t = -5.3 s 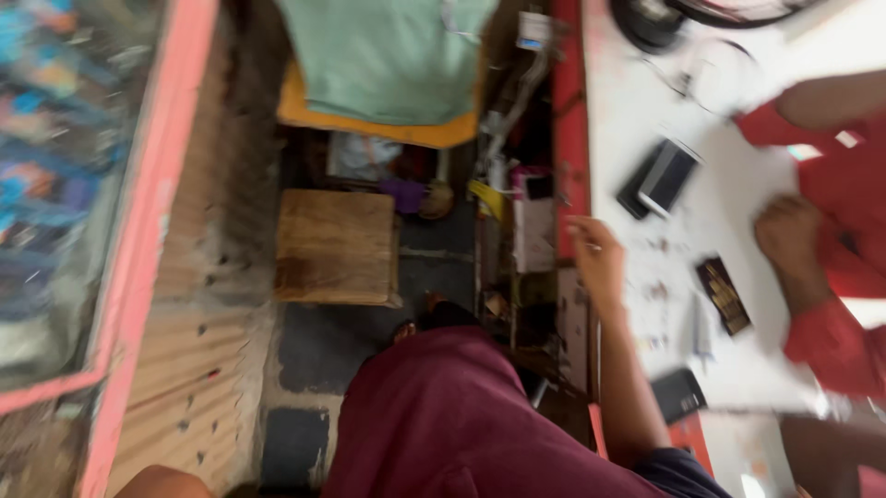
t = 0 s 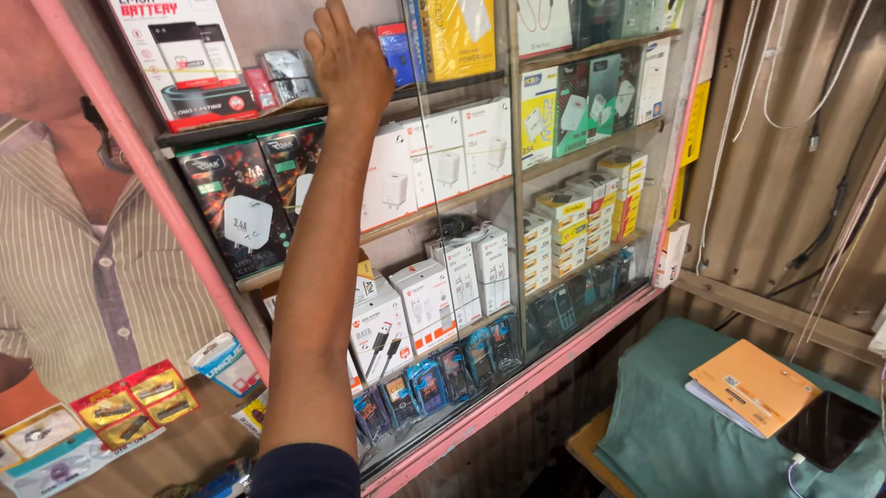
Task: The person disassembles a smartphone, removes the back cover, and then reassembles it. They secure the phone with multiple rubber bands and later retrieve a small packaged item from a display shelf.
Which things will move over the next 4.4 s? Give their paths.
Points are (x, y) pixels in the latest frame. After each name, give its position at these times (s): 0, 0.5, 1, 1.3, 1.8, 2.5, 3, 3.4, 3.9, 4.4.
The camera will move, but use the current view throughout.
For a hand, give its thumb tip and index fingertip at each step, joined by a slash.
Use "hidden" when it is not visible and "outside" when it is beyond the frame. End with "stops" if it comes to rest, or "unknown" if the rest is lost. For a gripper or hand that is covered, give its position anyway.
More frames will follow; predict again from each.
small silver-grey packet bundle: hidden (382, 69) outside outside outside outside outside outside outside outside
left hand: (387, 64)/(365, 44) (388, 89)/(376, 75) outside/(512, 487) outside outside outside outside outside outside outside

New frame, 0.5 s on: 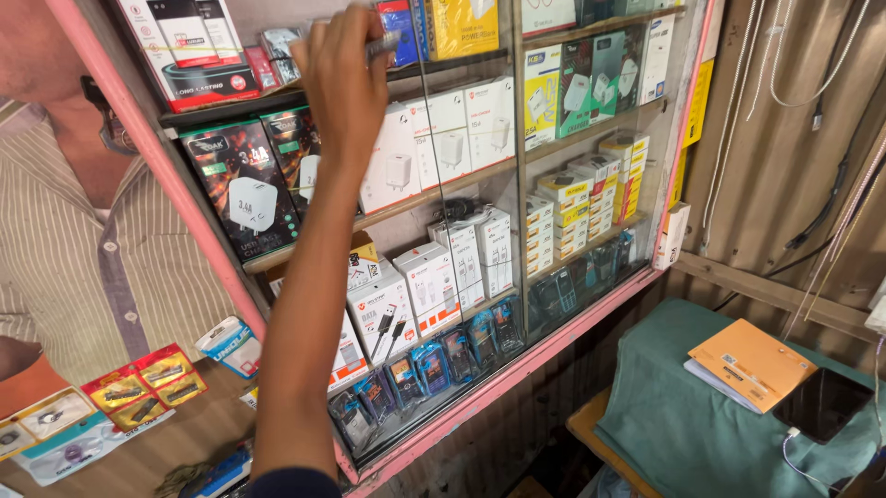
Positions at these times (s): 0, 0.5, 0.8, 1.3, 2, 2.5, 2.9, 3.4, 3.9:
small red packet: hidden (524, 481) outside outside outside outside outside outside outside
small silver-grey packet bundle: (382, 46) (527, 495) outside outside outside outside outside outside outside
left hand: (388, 66)/(376, 52) (522, 484)/(516, 462) outside outside outside outside outside outside outside

